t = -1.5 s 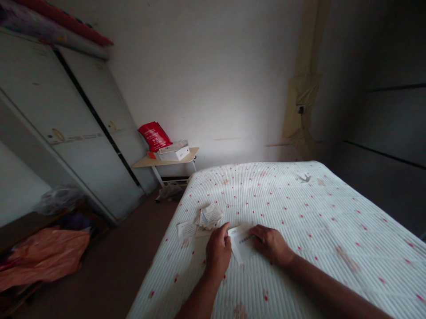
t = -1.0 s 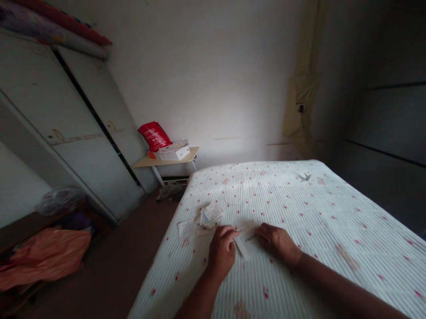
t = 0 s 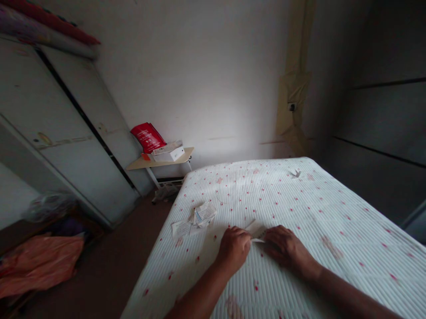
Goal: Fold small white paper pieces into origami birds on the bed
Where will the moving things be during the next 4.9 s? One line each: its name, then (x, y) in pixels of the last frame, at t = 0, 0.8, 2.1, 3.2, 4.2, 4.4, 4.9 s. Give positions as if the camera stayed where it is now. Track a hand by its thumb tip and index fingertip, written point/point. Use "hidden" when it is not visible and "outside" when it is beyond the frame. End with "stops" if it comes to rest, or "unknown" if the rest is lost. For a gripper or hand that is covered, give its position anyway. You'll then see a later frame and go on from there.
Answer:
left hand: (250, 242)/(253, 245) (246, 231)/(247, 225) (248, 236)/(249, 240) (246, 243)/(253, 240) (247, 243)/(253, 240) (247, 243)/(253, 240) (243, 232)/(245, 233)
right hand: (269, 247)/(264, 242) (270, 231)/(270, 237) (270, 231)/(269, 231) (260, 242)/(257, 242) (284, 242)/(277, 243) (282, 246)/(274, 247) (267, 252)/(257, 242)

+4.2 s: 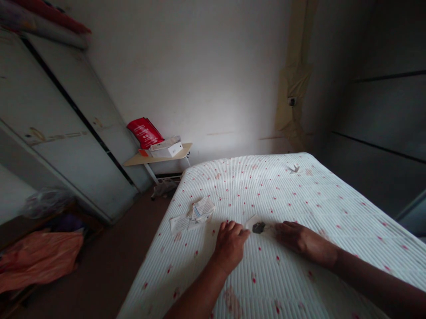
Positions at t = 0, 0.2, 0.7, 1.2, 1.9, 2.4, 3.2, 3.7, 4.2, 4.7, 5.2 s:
left hand: (245, 237)/(251, 234) (245, 237)/(252, 234) (241, 226)/(244, 228) (246, 231)/(245, 226) (231, 228)/(237, 226) (241, 230)/(243, 221) (247, 232)/(247, 223) (246, 232)/(247, 225) (244, 231)/(247, 228) (242, 232)/(248, 232) (238, 231)/(247, 231)
right hand: (282, 236)/(275, 237) (280, 240)/(272, 241) (265, 246)/(255, 236) (265, 246)/(255, 235) (265, 246)/(256, 237) (270, 242)/(260, 232) (267, 236)/(264, 223) (267, 236)/(263, 223) (268, 235)/(263, 221) (271, 240)/(262, 226) (266, 239)/(261, 236)

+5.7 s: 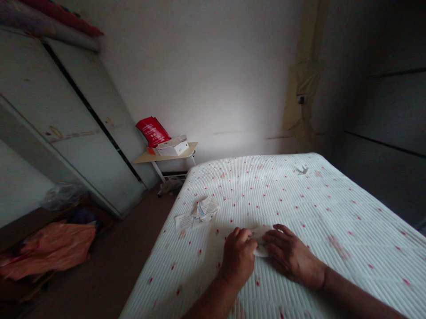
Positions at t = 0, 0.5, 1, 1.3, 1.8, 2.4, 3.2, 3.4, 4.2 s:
white paper with a dark printed picture: (260, 241) (254, 248) (255, 240) (253, 238) (252, 239) (250, 240) (250, 241) (251, 241) (252, 237)
left hand: (248, 250)/(257, 252) (238, 250)/(253, 247) (244, 253)/(244, 259) (242, 247)/(242, 253) (243, 246)/(241, 255) (242, 247)/(241, 249) (241, 248)/(241, 247) (242, 248)/(245, 247) (252, 256)/(250, 258)
right hand: (271, 253)/(267, 255) (267, 260)/(260, 257) (264, 246)/(264, 250) (259, 232)/(265, 243) (263, 232)/(265, 240) (261, 231)/(263, 237) (260, 231)/(262, 235) (260, 232)/(262, 235) (258, 242)/(257, 233)

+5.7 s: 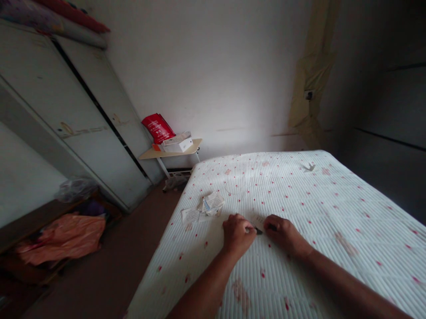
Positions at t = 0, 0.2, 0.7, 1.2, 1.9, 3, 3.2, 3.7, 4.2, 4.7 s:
left hand: (252, 231)/(253, 231) (259, 233)/(253, 231) (258, 232)/(254, 231) (258, 233)/(253, 231) (250, 232)/(248, 228) (232, 234)/(236, 231) (229, 234)/(233, 230) (253, 232)/(250, 226) (246, 233)/(248, 227) (233, 235)/(246, 228)
right hand: (272, 229)/(268, 233) (271, 230)/(268, 234) (272, 226)/(267, 217) (271, 227)/(269, 227) (272, 230)/(270, 232) (270, 228)/(268, 231) (270, 228)/(268, 231) (265, 228)/(268, 230) (271, 229)/(269, 230) (279, 228)/(269, 227)

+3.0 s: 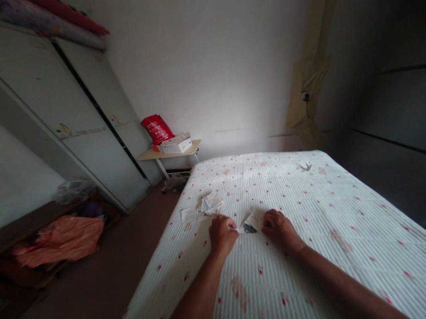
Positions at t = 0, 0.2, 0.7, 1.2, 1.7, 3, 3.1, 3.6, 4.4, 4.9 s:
white paper with a dark printed picture: (252, 223) (251, 223) (254, 223) (254, 223) (253, 225) (254, 224) (255, 224) (252, 224) (255, 232) (254, 236)
left hand: (231, 233)/(234, 230) (227, 233)/(232, 229) (251, 230)/(248, 225) (244, 231)/(246, 226) (231, 233)/(244, 227) (241, 234)/(246, 228) (240, 234)/(246, 229) (242, 235)/(248, 233) (247, 226)/(247, 227) (243, 229)/(246, 218)
right hand: (267, 227)/(266, 230) (267, 227)/(266, 229) (263, 227)/(266, 229) (268, 228)/(267, 228) (276, 226)/(267, 225) (265, 229)/(257, 215) (264, 228)/(256, 215) (261, 232)/(259, 235) (259, 229)/(259, 212) (261, 228)/(257, 222)

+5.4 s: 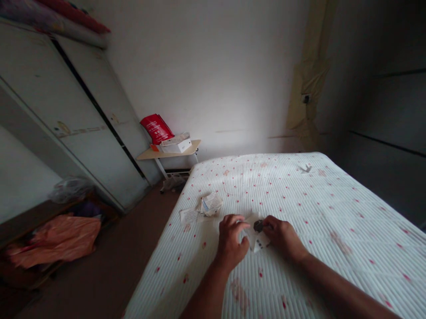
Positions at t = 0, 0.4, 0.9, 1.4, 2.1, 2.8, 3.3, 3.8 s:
white paper with a dark printed picture: (256, 233) (260, 232) (257, 228) (250, 225) (252, 226) (252, 224) (254, 223) (256, 221)
left hand: (244, 238)/(251, 227) (257, 250)/(260, 241) (249, 235)/(254, 238) (240, 231)/(243, 217) (243, 231)/(247, 228) (247, 230)/(249, 231) stops
right hand: (268, 228)/(263, 229) (274, 241)/(263, 234) (265, 229)/(260, 231) (261, 217)/(262, 222) (261, 219)/(261, 216) (256, 228)/(258, 229) (263, 226)/(261, 227) (273, 218)/(268, 221)

